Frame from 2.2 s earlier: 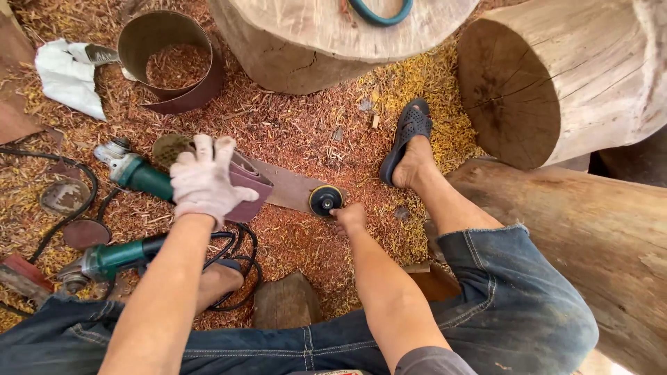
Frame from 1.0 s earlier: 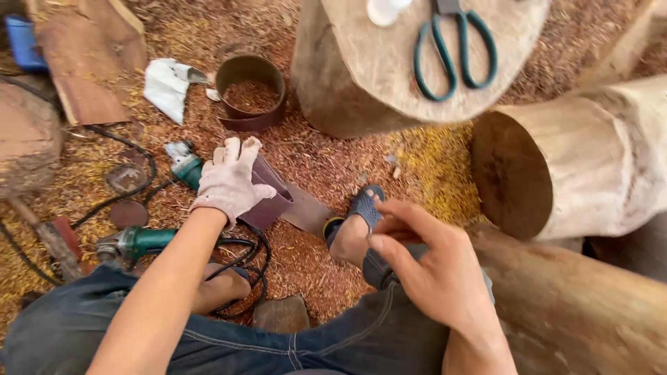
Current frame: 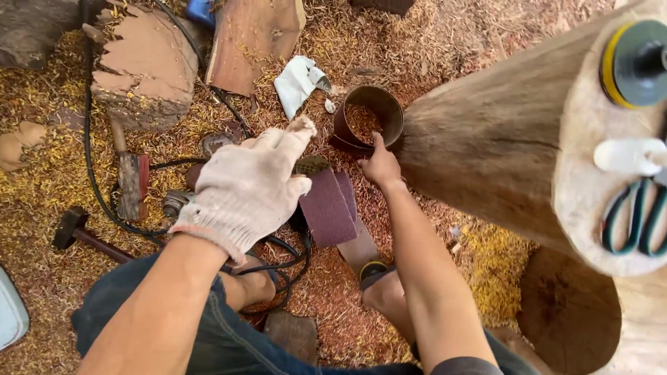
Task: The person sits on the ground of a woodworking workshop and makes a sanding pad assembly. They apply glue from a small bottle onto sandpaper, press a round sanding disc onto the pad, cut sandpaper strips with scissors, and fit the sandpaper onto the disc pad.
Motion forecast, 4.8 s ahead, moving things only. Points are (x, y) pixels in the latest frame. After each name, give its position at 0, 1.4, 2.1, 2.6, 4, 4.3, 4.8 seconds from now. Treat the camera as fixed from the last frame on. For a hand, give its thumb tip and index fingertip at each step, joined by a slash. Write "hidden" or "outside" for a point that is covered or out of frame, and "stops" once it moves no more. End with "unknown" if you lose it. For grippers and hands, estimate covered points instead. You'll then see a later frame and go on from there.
sandpaper strip with printed tan backing: (369, 122) (406, 283) (366, 283) (381, 268) (350, 212) (357, 208) (390, 230)
left hand: (308, 185)/(304, 127) (395, 311)/(426, 235) (384, 279)/(389, 255) (411, 266)/(413, 228) (446, 289)/(433, 245) (436, 263)/(419, 243) (565, 203)/(576, 144)
right hand: (360, 162)/(376, 133) (461, 349)/(436, 278) (476, 302)/(461, 274) (478, 286)/(469, 257) (455, 282)/(427, 263) (475, 284)/(434, 262) (502, 332)/(473, 294)

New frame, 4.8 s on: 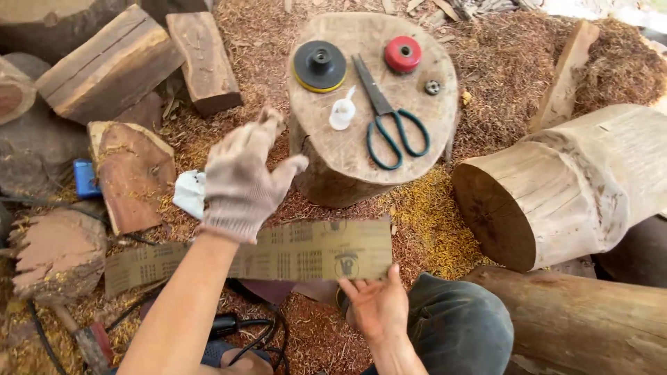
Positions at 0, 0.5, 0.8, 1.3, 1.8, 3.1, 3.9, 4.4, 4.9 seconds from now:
sandpaper strip with printed tan backing: (261, 253) (265, 254) (252, 239) (260, 237) (260, 238) (266, 237) (268, 232) (256, 240) (265, 244)
small white glue bottle: (342, 112) (325, 155) (307, 264) (320, 269) (322, 263) (348, 273) (334, 254) (357, 264) (311, 193)
left hand: (304, 161)/(274, 125) (336, 166)/(309, 116) (306, 288)/(301, 235) (319, 293)/(308, 238) (320, 285)/(308, 235) (347, 298)/(346, 252) (335, 280)/(331, 236) (358, 288)/(356, 246) (302, 214)/(303, 171)
right hand: (397, 267)/(367, 254) (387, 273)/(362, 257) (377, 273)/(348, 257) (380, 275)/(350, 257) (382, 274)/(352, 257) (384, 273)/(353, 256) (383, 271)/(353, 255) (377, 273)/(346, 262) (383, 271)/(353, 254)

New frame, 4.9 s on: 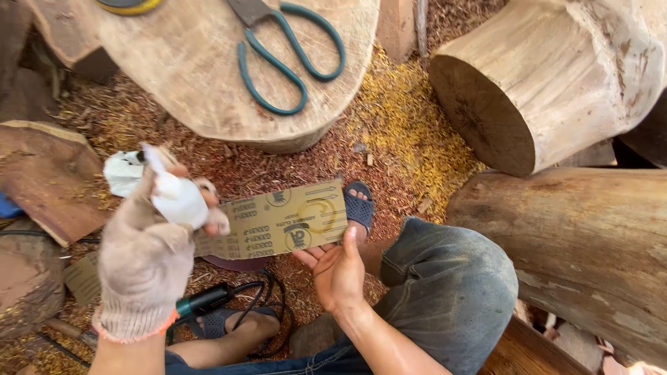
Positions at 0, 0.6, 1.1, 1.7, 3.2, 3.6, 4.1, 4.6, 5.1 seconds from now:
black and yellow sanding disc pad: (129, 4) (129, 4) outside (108, 181) (324, 217) (322, 216) stops
small white glue bottle: (178, 199) (214, 17) (220, 36) stops
left hand: (194, 222)/(184, 160) (237, 38)/outside outside (36, 178)/(115, 136) (324, 236)/(314, 201) (318, 236)/(312, 199) (318, 236)/(311, 201) (325, 234)/(308, 203) (324, 234)/(304, 207)

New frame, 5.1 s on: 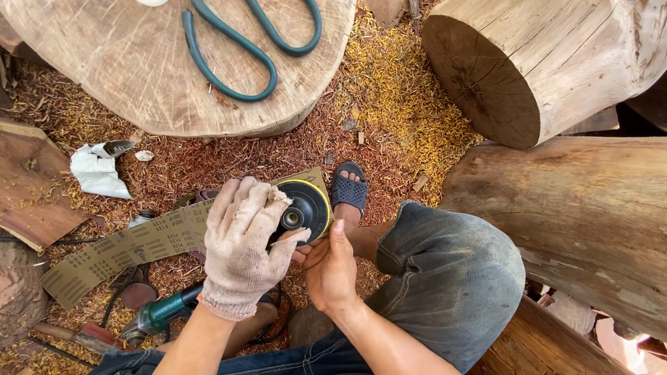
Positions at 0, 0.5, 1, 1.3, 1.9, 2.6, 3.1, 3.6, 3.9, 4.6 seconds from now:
black and yellow sanding disc pad: hidden hidden hidden hidden hidden hidden hidden (326, 220) (327, 226) (260, 204)
black and yellow sanding disc pad: (298, 213) (298, 210) (299, 213) (292, 220) (287, 216) (262, 257) (192, 299) (177, 369) (243, 332) (314, 236)
sandpaper strip with printed tan backing: (181, 231) (182, 229) (162, 232) (124, 236) (131, 222) (116, 253) (31, 314) (35, 337) (80, 311) (168, 295)
purple sandpaper roll: (208, 218) (208, 218) (208, 218) (208, 218) (208, 218) (208, 218) (208, 218) (208, 218) (208, 218) (192, 222)
left hand: (306, 229)/(282, 200) (308, 227)/(285, 196) (283, 227)/(270, 183) (266, 208)/(276, 193) (273, 214)/(280, 196) (251, 277)/(264, 248) (198, 306)/(215, 262) outside/(204, 343) (231, 339)/(241, 325) (310, 242)/(315, 233)
right hand: (343, 223)/(307, 215) (347, 221)/(312, 214) (324, 226)/(314, 212) (321, 231)/(313, 213) (315, 230)/(315, 208) (293, 246)/(283, 235) (279, 235)/(267, 207) (330, 220)/(322, 196) (331, 235)/(333, 198) (238, 192)/(260, 169)

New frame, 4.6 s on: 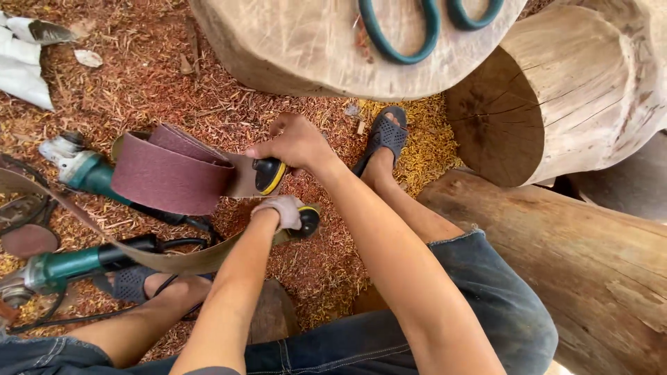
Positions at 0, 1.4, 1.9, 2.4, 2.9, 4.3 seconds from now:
black and yellow sanding disc pad: (269, 175) (260, 183) (230, 194) (141, 269) (65, 274) (1, 311)
sandpaper strip with printed tan backing: (120, 248) (74, 317) stops
purple sandpaper roll: (173, 172) (194, 174) (211, 135) (221, 163) (192, 148) (162, 155)
scissors with teal handles: (427, 19) (427, 19) (427, 19) (427, 19) (427, 19) (128, 291)
left hand: (294, 226)/(300, 219) (193, 184)/(162, 189) (205, 157)/(177, 133) (63, 313)/(131, 300) (39, 287)/(29, 258) outside
right hand: (251, 156)/(276, 137) (264, 158)/(273, 171) (231, 167)/(242, 179) (179, 278)/(169, 261) (455, 16)/outside (134, 310)/(143, 316)

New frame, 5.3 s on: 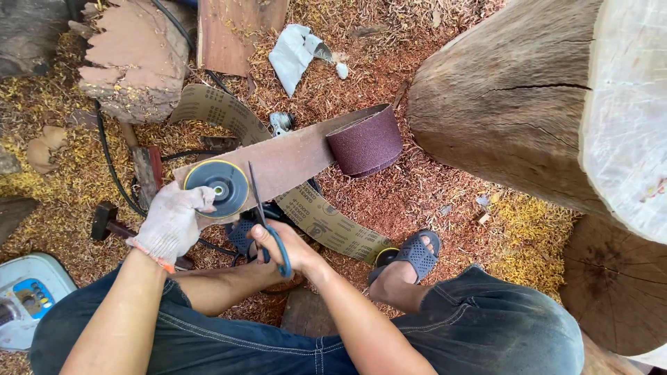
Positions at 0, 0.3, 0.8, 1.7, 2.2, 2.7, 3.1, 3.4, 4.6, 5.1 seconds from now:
black and yellow sanding disc pad: (216, 189) (216, 190) (215, 192) (231, 197) (256, 190) (201, 149) (276, 220) (332, 218) (338, 232) (332, 245)
purple sandpaper roll: (365, 141) (366, 140) (367, 142) (374, 143) (394, 143) (359, 147) stops
scissors with teal handles: (263, 220) (265, 220) (264, 221) (276, 217) (298, 209) (311, 237) (497, 230) (474, 267) (391, 269) (393, 277)
left hand: (210, 192)/(213, 170) (213, 196)/(214, 173) (211, 195)/(212, 173) (227, 205)/(227, 183) (254, 189)/(258, 174) (195, 160)/(204, 132) (253, 253)/(282, 161) (323, 249)/(337, 166) (343, 286)/(353, 192) (332, 307)/(348, 190)
right hand: (256, 226)/(253, 241) (254, 229)/(259, 235) (251, 232)/(259, 242) (269, 226)/(271, 235) (285, 214)/(285, 224) (295, 248)/(322, 223) (440, 235)/(505, 192) (431, 253)/(446, 193) (388, 319)/(390, 203) (388, 314)/(391, 225)

